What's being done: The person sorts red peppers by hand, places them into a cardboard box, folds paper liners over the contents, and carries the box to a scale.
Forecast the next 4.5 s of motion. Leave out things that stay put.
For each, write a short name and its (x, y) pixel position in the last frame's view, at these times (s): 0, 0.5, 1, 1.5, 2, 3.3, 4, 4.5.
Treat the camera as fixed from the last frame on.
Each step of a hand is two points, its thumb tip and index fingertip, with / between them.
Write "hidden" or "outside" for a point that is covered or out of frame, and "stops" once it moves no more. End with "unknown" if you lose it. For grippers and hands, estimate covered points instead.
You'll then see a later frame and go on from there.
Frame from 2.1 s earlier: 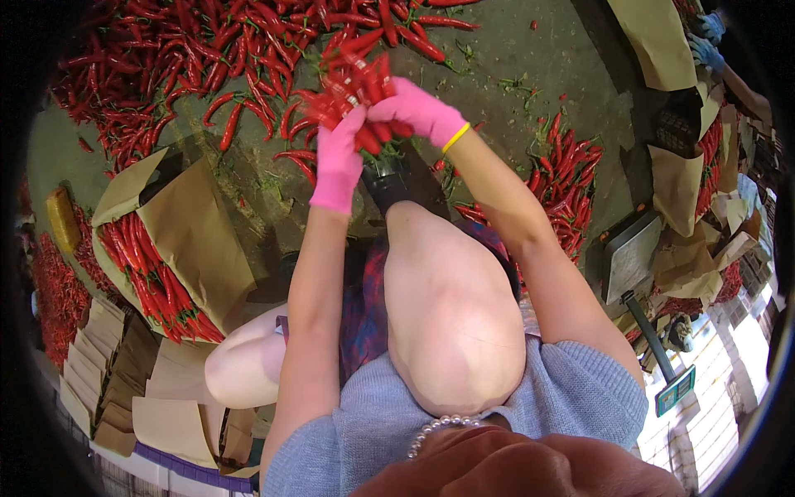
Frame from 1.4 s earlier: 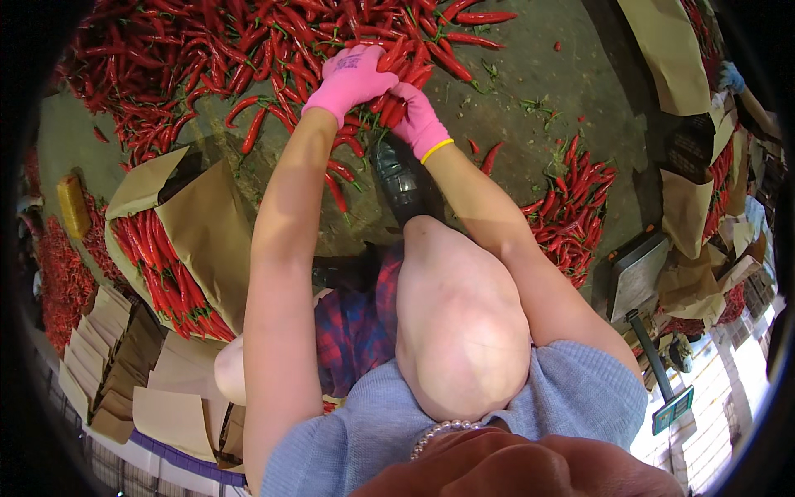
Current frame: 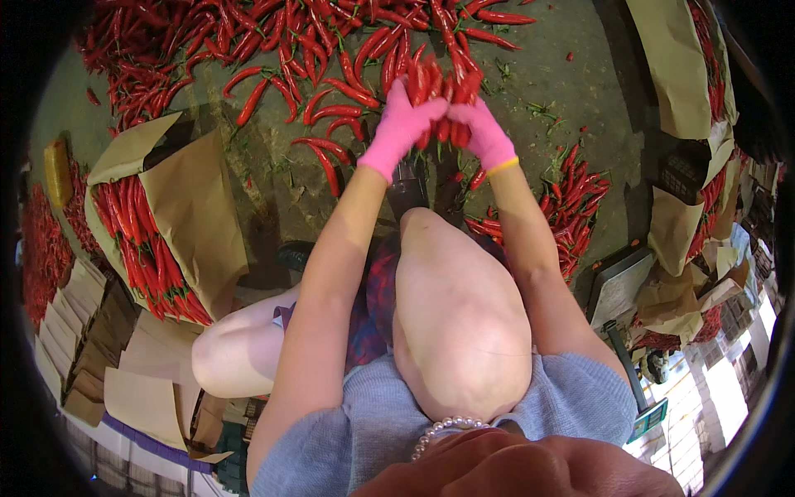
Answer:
large bunch of red peppers: (442, 97) (440, 66) (448, 95) (414, 85) (333, 217) (371, 233) (228, 203) (181, 306)
left hand: (440, 102)/(415, 79) (444, 64)/(426, 49) (451, 113)/(437, 81) (410, 75)/(403, 48) (315, 215)/(324, 195) (352, 210)/(383, 215) (208, 195)/(221, 168) (154, 302)/(154, 276)
right hand: (449, 109)/(441, 95) (448, 73)/(437, 57) (455, 110)/(441, 89) (426, 94)/(421, 66) (328, 221)/(315, 206) (359, 215)/(358, 231) (212, 194)/(221, 181) (162, 296)/(159, 292)

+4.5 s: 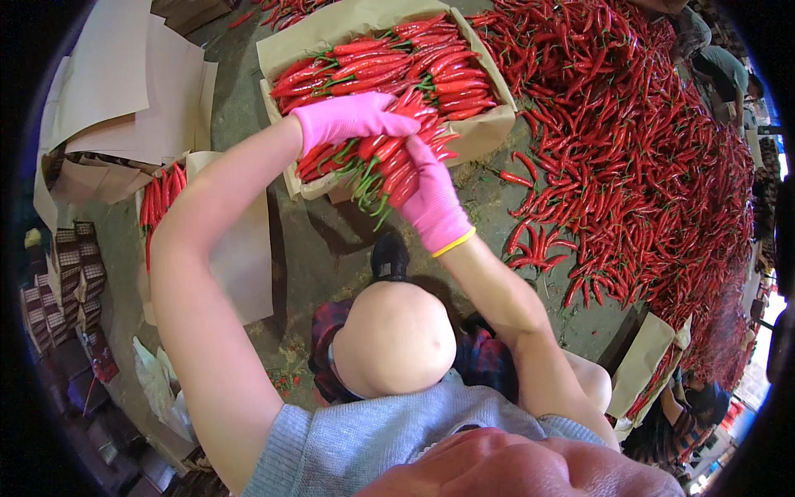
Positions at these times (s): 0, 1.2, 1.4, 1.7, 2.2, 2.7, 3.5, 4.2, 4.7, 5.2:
large bunch of red peppers: (388, 149) (393, 114) hidden hidden hidden hidden hidden hidden hidden hidden
paper-lined box of red peppers: (383, 89) (383, 89) (383, 89) (383, 89) (383, 89) (383, 89) (383, 89) (383, 89) (383, 89) (380, 105)
small bunch of red peppers: hidden hidden hidden hidden (378, 93) (420, 123) (445, 195) (429, 246) (442, 235) (442, 235)
left hand: (417, 118)/(415, 110) (396, 128)/(405, 76) (419, 149)/(418, 101) (409, 138)/(412, 128) (420, 180)/(421, 170) (385, 161)/(394, 157) (351, 154)/(360, 145) (359, 157)/(364, 149) (338, 62)/(336, 46) (347, 40)/(346, 60)
right hand: (416, 128)/(398, 116) (436, 140)/(427, 129) (424, 87)/(427, 70) (382, 73)/(386, 54) (378, 106)/(370, 83) (420, 131)/(406, 106) (457, 199)/(444, 181) (430, 243)/(417, 225) (428, 57)/(421, 42) (397, 29)/(402, 35)

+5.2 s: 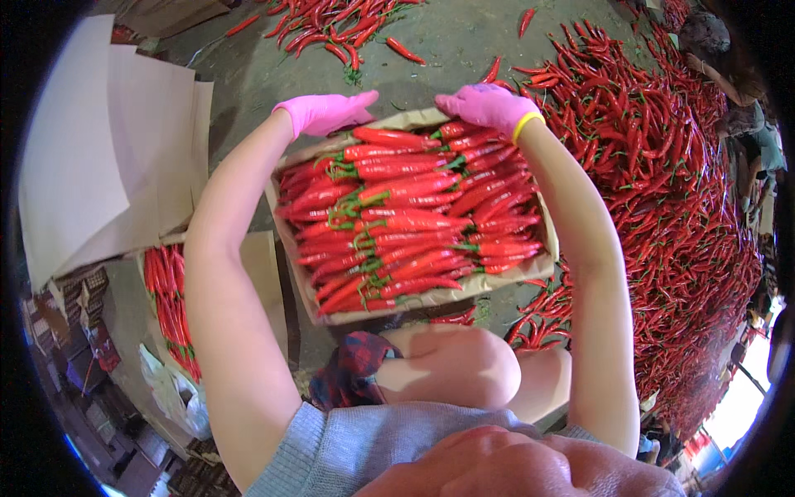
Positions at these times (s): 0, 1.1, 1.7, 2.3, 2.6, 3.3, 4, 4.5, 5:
single red pepper: hidden (409, 61) (395, 142) (391, 151) (391, 151) (391, 151) (391, 151) (391, 151) hidden
left hand: (375, 106)/(370, 121) (404, 67)/(412, 30) (378, 138)/(375, 128) (363, 140)/(372, 121) (345, 196)/(337, 192) (359, 241)/(361, 228) (365, 237)/(364, 223) (307, 237)/(305, 214) (419, 308)/(435, 286)
right hand: (444, 104)/(447, 102) (452, 82)/(460, 32) (454, 187)/(450, 159) (420, 232)/(410, 206) (440, 239)/(421, 223) (462, 333)/(455, 312) (438, 189)/(436, 186) (443, 234)/(438, 220) (367, 212)/(373, 154)

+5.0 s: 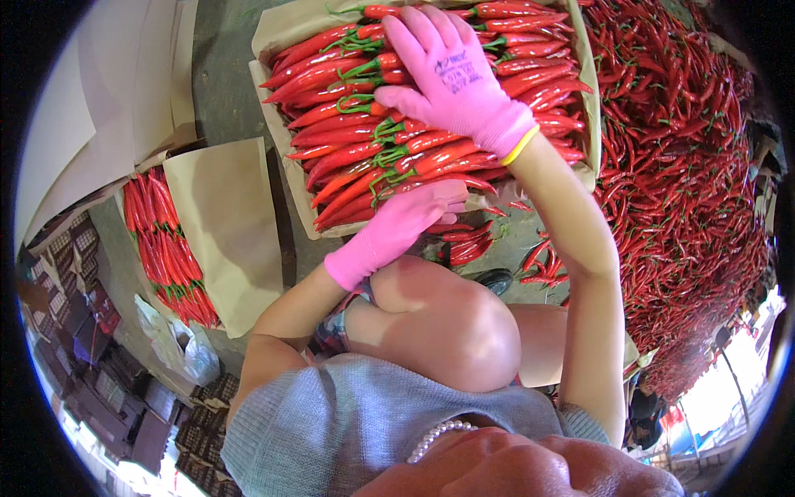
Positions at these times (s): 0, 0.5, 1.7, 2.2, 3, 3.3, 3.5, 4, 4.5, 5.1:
paper-lined box of red peppers: (429, 112) (429, 112) (444, 94) (415, 93) (422, 124) (421, 117) (400, 100) (497, 341) outside outside
left hand: (447, 213)/(463, 190) (376, 180)/(384, 128) (377, 145)/(363, 103) (395, 106)/(390, 79) (241, 145)/(268, 137) (233, 142)/(256, 139) (240, 132)/(261, 134) (286, 52)/(347, 121) unknown
right hand: (385, 91)/(398, 20) (393, 87)/(398, 15) (585, 154)/(586, 129) (557, 104)/(545, 93) (539, 85)/(530, 83) (555, 73)/(540, 79) (562, 67)/(526, 86) (559, 408)/(567, 390) outside outside

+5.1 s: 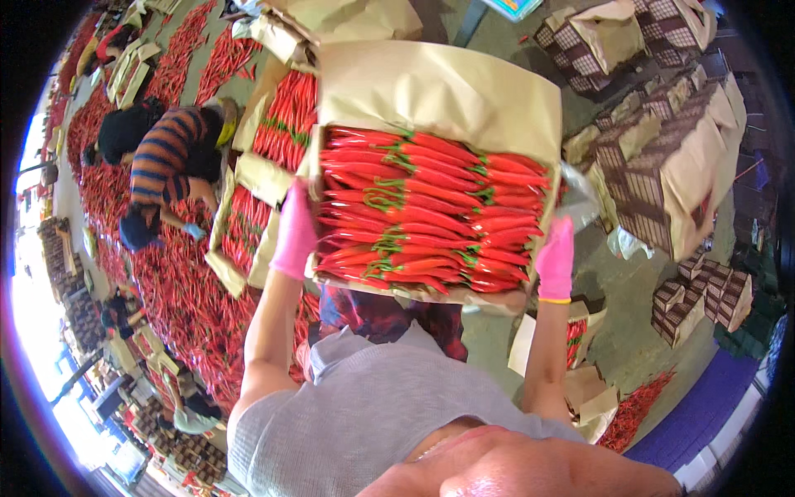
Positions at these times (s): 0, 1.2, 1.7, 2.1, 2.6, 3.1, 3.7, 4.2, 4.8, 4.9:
paper-lined box of red peppers: (429, 209) (425, 111) stops
handful of red peppers: hidden hidden hidden hidden hidden hidden hidden (414, 143) (381, 167) (382, 165)
left hand: (299, 179)/(323, 180) (351, 135)/(354, 133) (340, 119)/(346, 120) (329, 162)/(331, 168) (385, 181)/(390, 179) (423, 172)/(430, 173) (418, 150)/(427, 155) (424, 166)/(417, 147) (394, 165)/(394, 161) (396, 162)/(395, 158)
right hand: (562, 221)/(545, 217) (438, 115)/(440, 108) (449, 140)/(453, 133) (427, 159)/(430, 155) (439, 169)/(441, 163) (428, 131)/(421, 113) (420, 133)/(422, 131) (411, 140)/(411, 127) (386, 142)/(383, 140) (385, 141)/(383, 139)

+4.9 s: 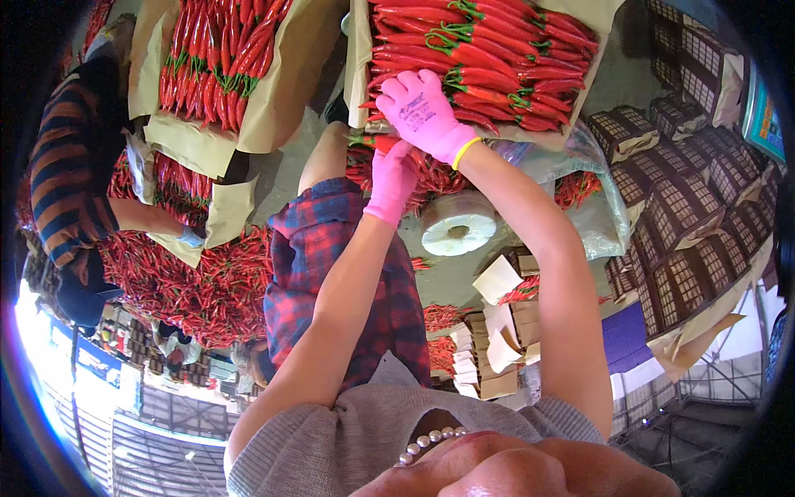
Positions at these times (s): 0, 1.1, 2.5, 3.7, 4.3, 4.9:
handful of red peppers: (383, 144) (391, 130) (388, 142) (369, 209) (382, 91) (387, 99)
a few red peppers: hidden hidden hidden hidden (364, 158) (414, 143)
left hand: (409, 143)/(406, 132) (411, 127)/(408, 117) (419, 161)/(427, 134) (369, 209)/(371, 192) (381, 99)/(385, 89) (388, 117)/(391, 101)
right hand: (396, 110)/(389, 102) (404, 82)/(392, 84) (490, 156)/(492, 147) (383, 223)/(385, 208) (361, 168)/(360, 158) (407, 143)/(413, 131)

